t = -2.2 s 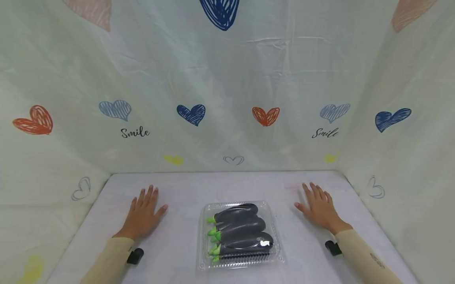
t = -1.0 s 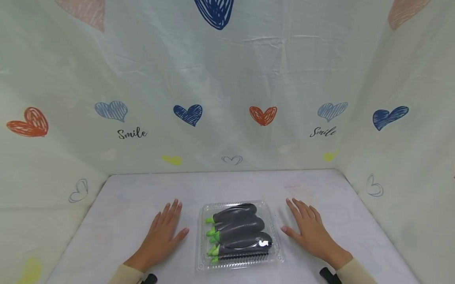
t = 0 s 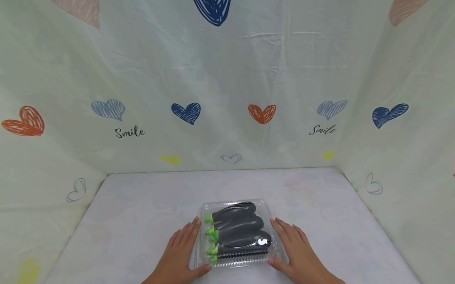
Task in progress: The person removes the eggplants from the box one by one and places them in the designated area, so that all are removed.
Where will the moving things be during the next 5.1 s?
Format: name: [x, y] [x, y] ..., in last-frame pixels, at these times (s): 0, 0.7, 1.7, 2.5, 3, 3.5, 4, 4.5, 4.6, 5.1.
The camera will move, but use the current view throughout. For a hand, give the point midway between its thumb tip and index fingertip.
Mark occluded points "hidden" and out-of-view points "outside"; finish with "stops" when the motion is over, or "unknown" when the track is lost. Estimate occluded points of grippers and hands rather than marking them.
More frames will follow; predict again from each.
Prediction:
clear plastic clamshell box: [238, 234] [238, 233] [238, 230] [237, 227] stops

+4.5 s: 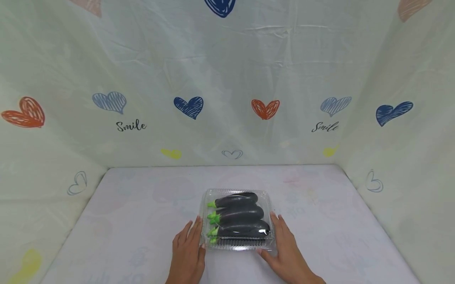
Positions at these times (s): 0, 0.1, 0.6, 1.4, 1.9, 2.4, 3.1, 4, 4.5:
left hand: [201, 235] [200, 234] [199, 236] [200, 236] [200, 236] [200, 236] [200, 235] [199, 231] [197, 221]
right hand: [263, 233] [262, 233] [264, 233] [265, 232] [265, 232] [266, 232] [269, 231] [270, 224] [272, 216]

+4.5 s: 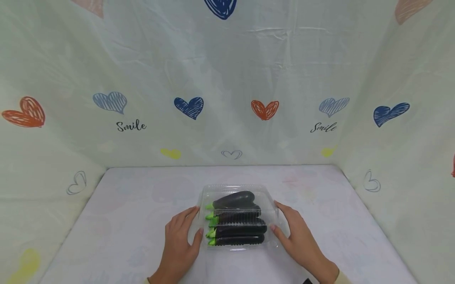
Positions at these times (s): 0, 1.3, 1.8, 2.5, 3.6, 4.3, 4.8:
right hand: [271, 216] [273, 196] [271, 188] [266, 180] [260, 184] [261, 191] [262, 193]

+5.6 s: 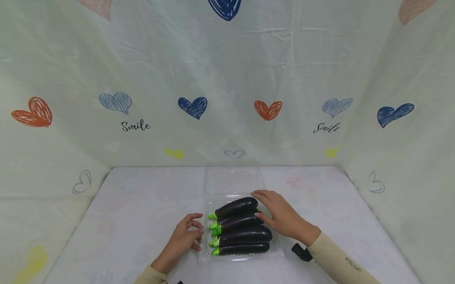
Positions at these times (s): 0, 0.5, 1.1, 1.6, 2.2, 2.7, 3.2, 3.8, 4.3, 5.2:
dark purple eggplant: [236, 207] [236, 207] [236, 207] [237, 208] [242, 204] [255, 197] [270, 189] [282, 183] [289, 178] [288, 176]
right hand: [252, 205] [244, 205] [244, 204] [244, 205] [251, 201] [265, 196] [280, 189] [292, 184] [300, 179] [297, 178]

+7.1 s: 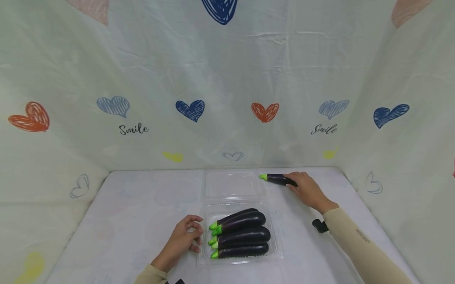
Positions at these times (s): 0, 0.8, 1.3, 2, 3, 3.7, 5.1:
dark purple eggplant: [242, 222] [242, 222] [242, 222] [243, 221] [244, 219] [259, 206] [290, 191]
right hand: [286, 182] [264, 204] [254, 214] [251, 219] [252, 216] [269, 205] [303, 192]

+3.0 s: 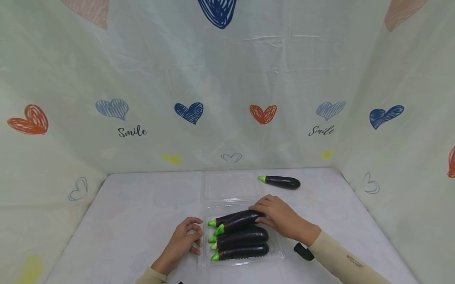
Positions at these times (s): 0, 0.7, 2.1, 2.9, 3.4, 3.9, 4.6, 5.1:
dark purple eggplant: [243, 220] [258, 207] [289, 192] [293, 192] [288, 193] [286, 191] stops
right hand: [251, 217] [268, 205] [301, 193] [304, 193] [298, 194] [296, 193] [296, 191] [286, 197]

